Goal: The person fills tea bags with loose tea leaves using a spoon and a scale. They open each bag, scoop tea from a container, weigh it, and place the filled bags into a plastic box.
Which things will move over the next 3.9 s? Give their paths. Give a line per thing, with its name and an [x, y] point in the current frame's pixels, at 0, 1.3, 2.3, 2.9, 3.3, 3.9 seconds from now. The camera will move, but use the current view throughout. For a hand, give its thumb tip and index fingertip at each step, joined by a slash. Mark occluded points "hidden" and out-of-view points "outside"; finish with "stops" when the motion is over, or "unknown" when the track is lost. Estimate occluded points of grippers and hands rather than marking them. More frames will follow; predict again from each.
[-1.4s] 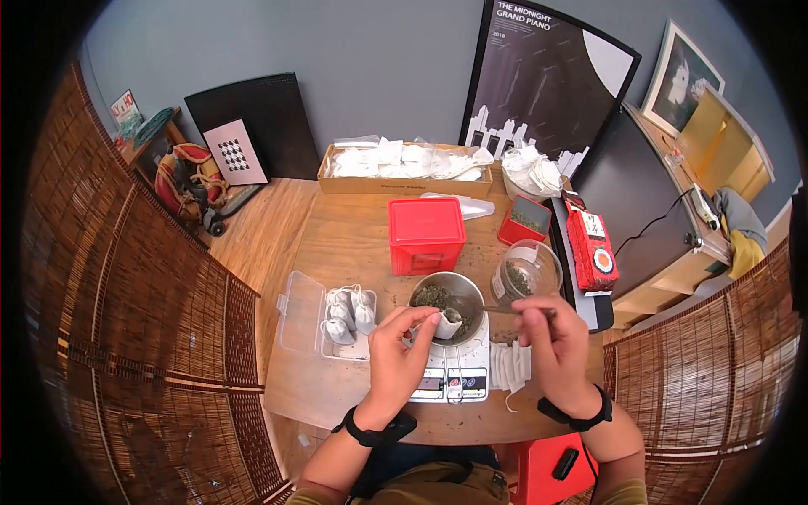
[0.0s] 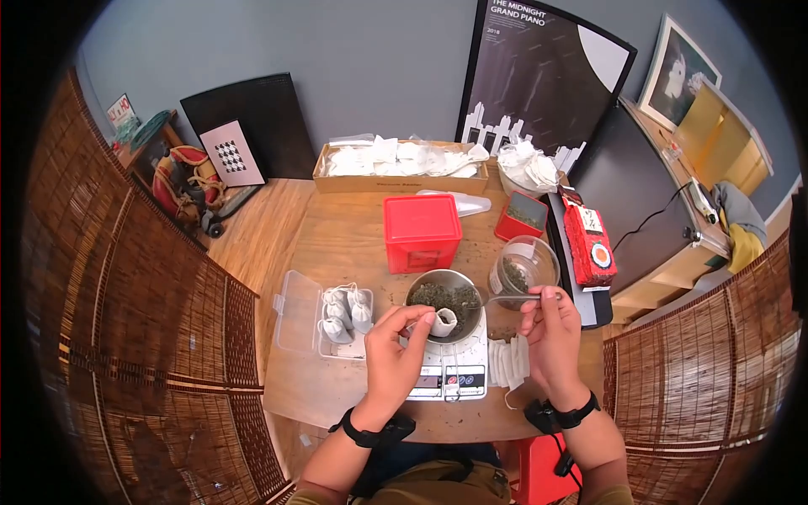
metal spoon: [497, 298] [501, 323] [482, 307] [498, 300] [495, 311] [486, 312]
right hand: [550, 289]/[533, 290] [530, 337]/[520, 328] [513, 303]/[498, 302] [550, 289]/[532, 290] [533, 318]/[521, 310] [506, 317]/[501, 312]

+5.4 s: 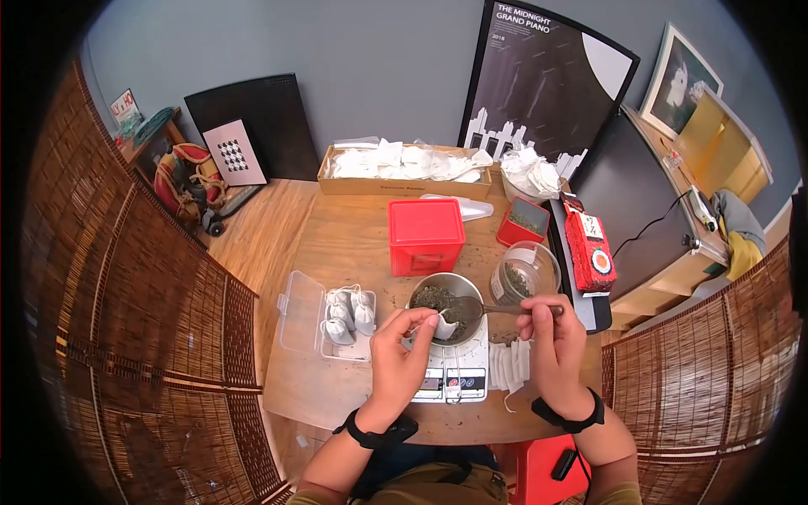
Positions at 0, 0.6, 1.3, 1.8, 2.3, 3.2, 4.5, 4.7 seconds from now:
metal spoon: [497, 309] [484, 304] [497, 306] [498, 310] [498, 306] [481, 321] [471, 342] [471, 342]
white drawstring tea bag: [446, 326] [447, 325] [445, 325] [446, 327] [446, 325] [445, 326] [358, 331] [348, 334]
left hand: [434, 321]/[433, 315] [432, 326]/[433, 321] [431, 321]/[431, 317] [432, 320]/[432, 316] [432, 320]/[432, 316] [430, 319]/[432, 313] [343, 333]/[346, 325] [331, 328]/[333, 326]
right hand: [539, 307]/[524, 304] [506, 314]/[498, 309] [538, 301]/[523, 302] [543, 306]/[526, 305] [550, 300]/[532, 301] [499, 337]/[494, 323] [413, 346]/[411, 315] [451, 352]/[451, 327]

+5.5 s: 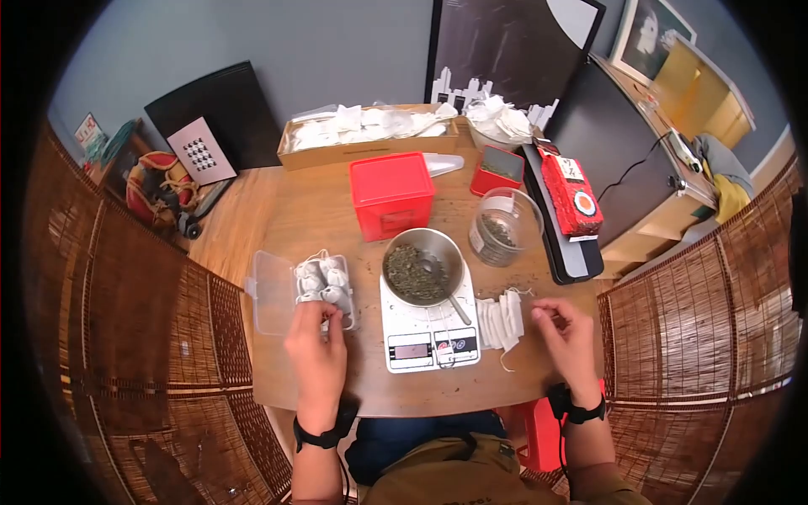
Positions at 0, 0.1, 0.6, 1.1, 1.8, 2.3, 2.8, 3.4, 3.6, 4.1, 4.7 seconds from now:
white drawstring tea bag: [514, 313] [514, 313] [532, 300] [487, 366] [472, 359] [473, 341] [466, 341] [462, 336] [450, 330] [445, 323] [431, 318]
left hand: [334, 314]/[330, 313] [334, 315]/[331, 313] [336, 320]/[324, 318] [486, 397]/[470, 359] [464, 392]/[471, 388] [469, 379]/[448, 362] [459, 375]/[453, 371] [459, 374]/[458, 371] [449, 372]/[445, 364] [441, 365]/[431, 354] [434, 348]/[434, 336]
right hand: [537, 313]/[538, 305] [526, 323]/[530, 315] [537, 323]/[539, 321] [490, 389]/[500, 384] [486, 373]/[491, 345] [485, 371]/[492, 344] [468, 380]/[486, 354] [475, 364]/[487, 354] [466, 362]/[478, 350] [461, 351]/[470, 342] [453, 338]/[459, 328]

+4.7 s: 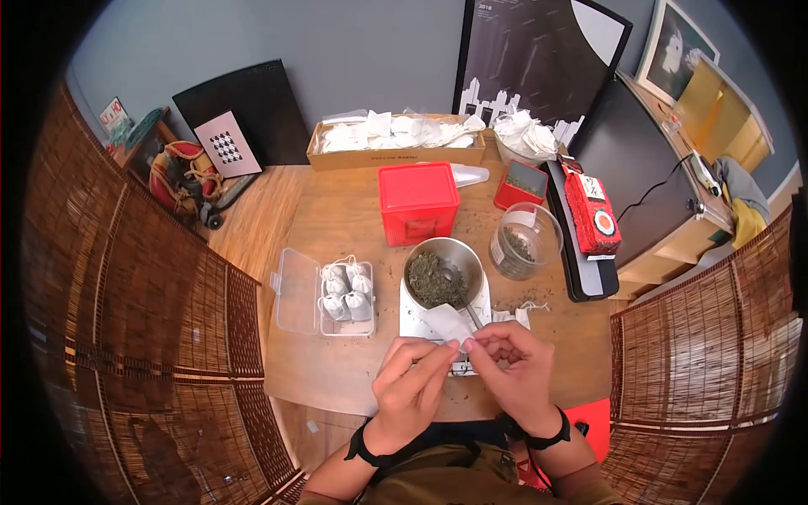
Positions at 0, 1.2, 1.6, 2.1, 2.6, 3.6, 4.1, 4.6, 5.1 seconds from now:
metal spoon: [468, 307] [477, 291] [463, 278] [482, 271] [489, 272] [497, 259] [492, 256] [489, 266] [500, 267]
white drawstring tea bag: [448, 324] [393, 300] [395, 301] [425, 290] [436, 284] stops
left hand: [449, 354]/[451, 342] [372, 310]/[372, 296] [375, 312]/[373, 297] [410, 299]/[409, 285] [423, 298]/[425, 284] [429, 283]/[432, 269] stops
right hand: [468, 346]/[474, 336] [503, 299]/[501, 293] [488, 287]/[485, 279] [499, 284]/[499, 274] [515, 271]/[507, 269] [543, 249]/[529, 250] [531, 251]/[520, 247] [523, 270]/[516, 261] [531, 281]/[528, 272]

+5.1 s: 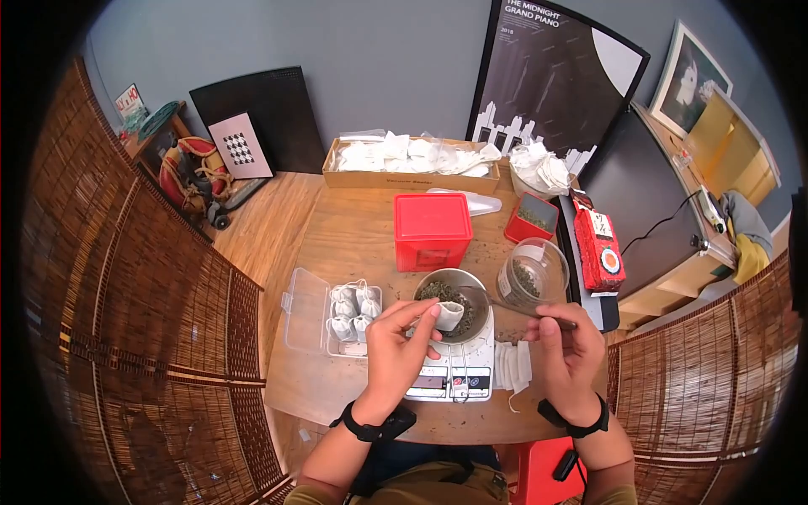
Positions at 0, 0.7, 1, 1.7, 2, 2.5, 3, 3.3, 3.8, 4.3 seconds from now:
metal spoon: [510, 309] [494, 300] [488, 307] [511, 298] [509, 299] [507, 311] [493, 315] [490, 311] [508, 300] [507, 303]
right hand: [538, 322]/[536, 314] [516, 312]/[515, 302] [508, 308]/[501, 304] [555, 292]/[543, 291] [546, 294]/[536, 289] [535, 314]/[530, 304] [509, 317]/[509, 314] [517, 306]/[509, 306] [550, 295]/[539, 295] [540, 302]/[530, 298]

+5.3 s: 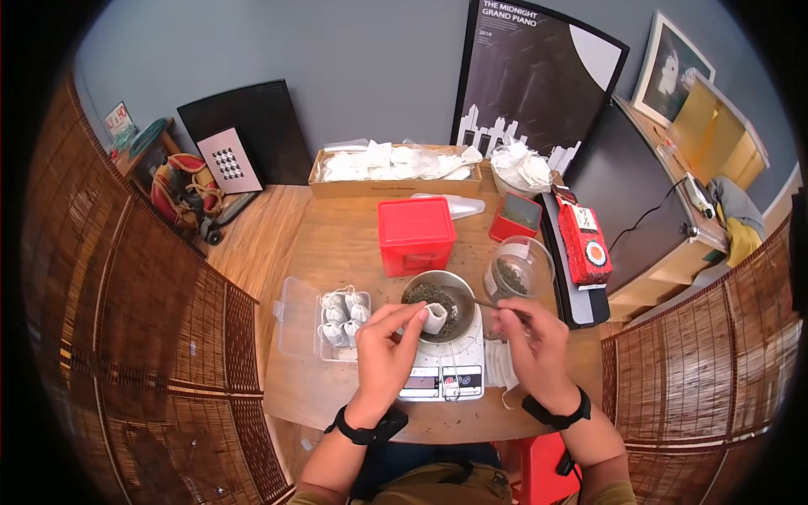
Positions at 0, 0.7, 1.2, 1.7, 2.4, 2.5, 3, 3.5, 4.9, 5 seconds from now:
right hand: [503, 315]/[500, 306] [512, 299]/[503, 300] [531, 289]/[518, 289] [522, 303]/[514, 297] [491, 307]/[484, 302] [491, 305]/[482, 303] [526, 293]/[514, 293] [527, 292]/[515, 291] [498, 306]/[491, 306] [507, 303]/[498, 304]

